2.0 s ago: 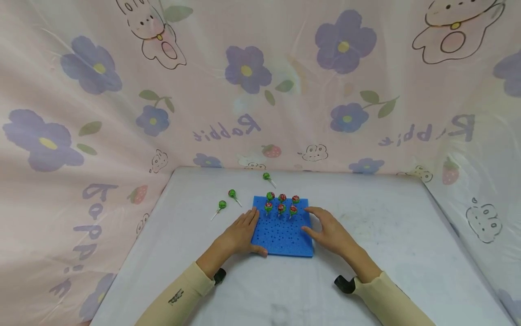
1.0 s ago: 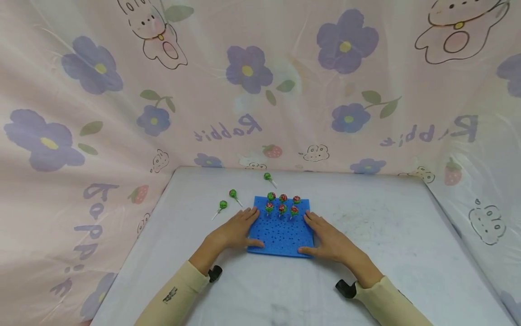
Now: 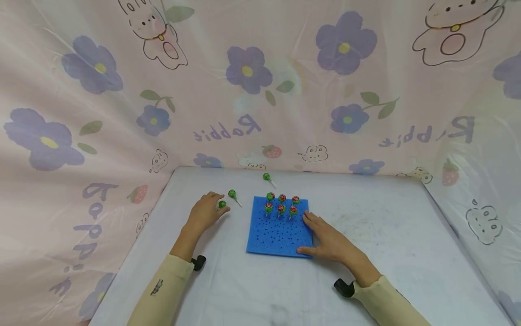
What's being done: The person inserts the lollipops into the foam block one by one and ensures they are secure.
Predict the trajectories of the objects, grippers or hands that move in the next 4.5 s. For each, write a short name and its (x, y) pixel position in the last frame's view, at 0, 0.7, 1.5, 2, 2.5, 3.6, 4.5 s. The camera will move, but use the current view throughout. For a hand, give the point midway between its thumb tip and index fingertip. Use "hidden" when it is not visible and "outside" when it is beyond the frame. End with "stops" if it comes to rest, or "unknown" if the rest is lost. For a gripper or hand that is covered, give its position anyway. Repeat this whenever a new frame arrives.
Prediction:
green and red lollipop: (221, 205) (221, 203) (222, 205) (224, 204) (231, 203) (250, 209) (264, 215)
left hand: (227, 204) (225, 206) (226, 209) (229, 207) (236, 205) (254, 209) (265, 218)

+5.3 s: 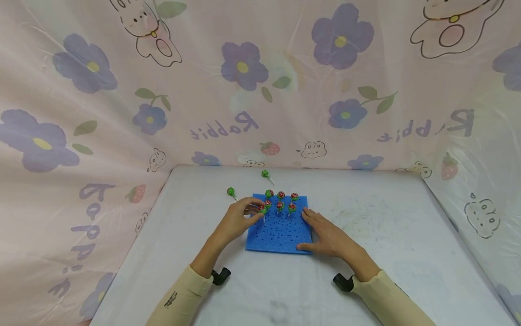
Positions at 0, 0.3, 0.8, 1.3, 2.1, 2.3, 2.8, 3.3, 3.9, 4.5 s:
left hand: (266, 213) (267, 214) (268, 216) (269, 218) (271, 220) (271, 220) (264, 215) (246, 200) (234, 190) (231, 188)

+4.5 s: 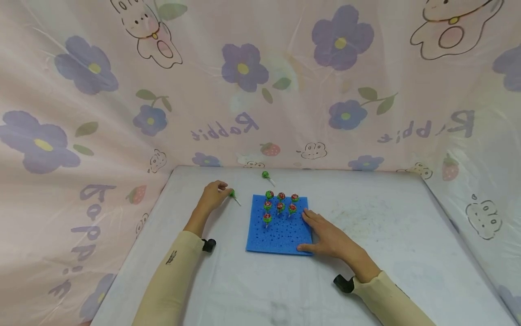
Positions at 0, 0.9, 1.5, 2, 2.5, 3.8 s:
green and red lollipop: (231, 193) (231, 193) (231, 193) (231, 190) (237, 188) (263, 194)
left hand: (231, 189) (231, 194) (231, 194) (232, 190) (240, 187) (266, 195)

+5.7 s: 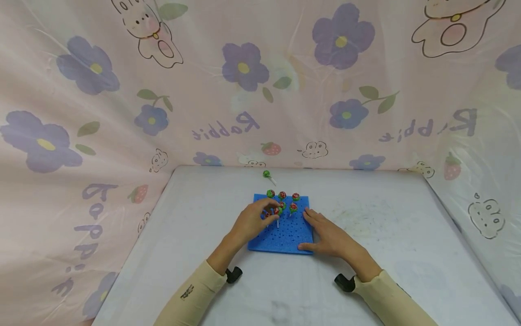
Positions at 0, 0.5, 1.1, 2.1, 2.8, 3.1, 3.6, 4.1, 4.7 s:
left hand: (282, 213) (283, 215) (283, 216) (284, 220) (285, 221) (284, 220) (282, 214) (273, 199) (263, 185)

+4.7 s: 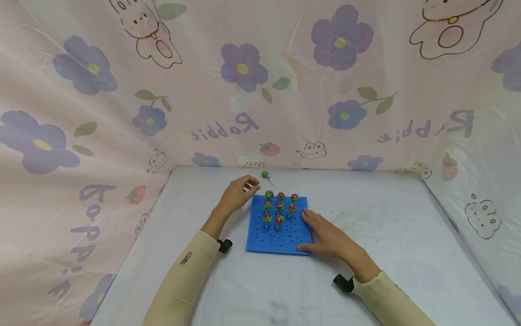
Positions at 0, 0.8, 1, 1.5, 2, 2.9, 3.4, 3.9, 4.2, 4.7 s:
left hand: (261, 186) (263, 175) (264, 173) (267, 172) (267, 173) (268, 178) (267, 179) (261, 179) (259, 176) (262, 172)

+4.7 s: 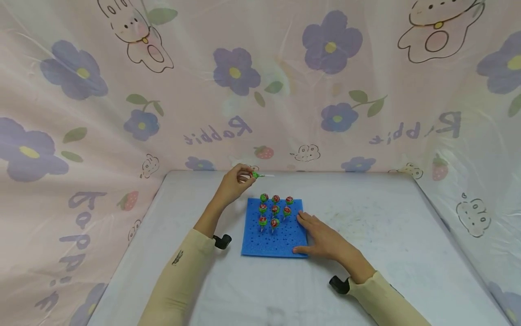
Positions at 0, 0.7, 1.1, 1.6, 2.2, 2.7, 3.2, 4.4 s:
green and red lollipop: (255, 176) (268, 185) (276, 197) (281, 207) (284, 214) (284, 217) (284, 219) (287, 222)
left hand: (256, 175) (271, 185) (279, 197) (285, 209) (287, 216) (288, 219) (289, 220) (292, 225)

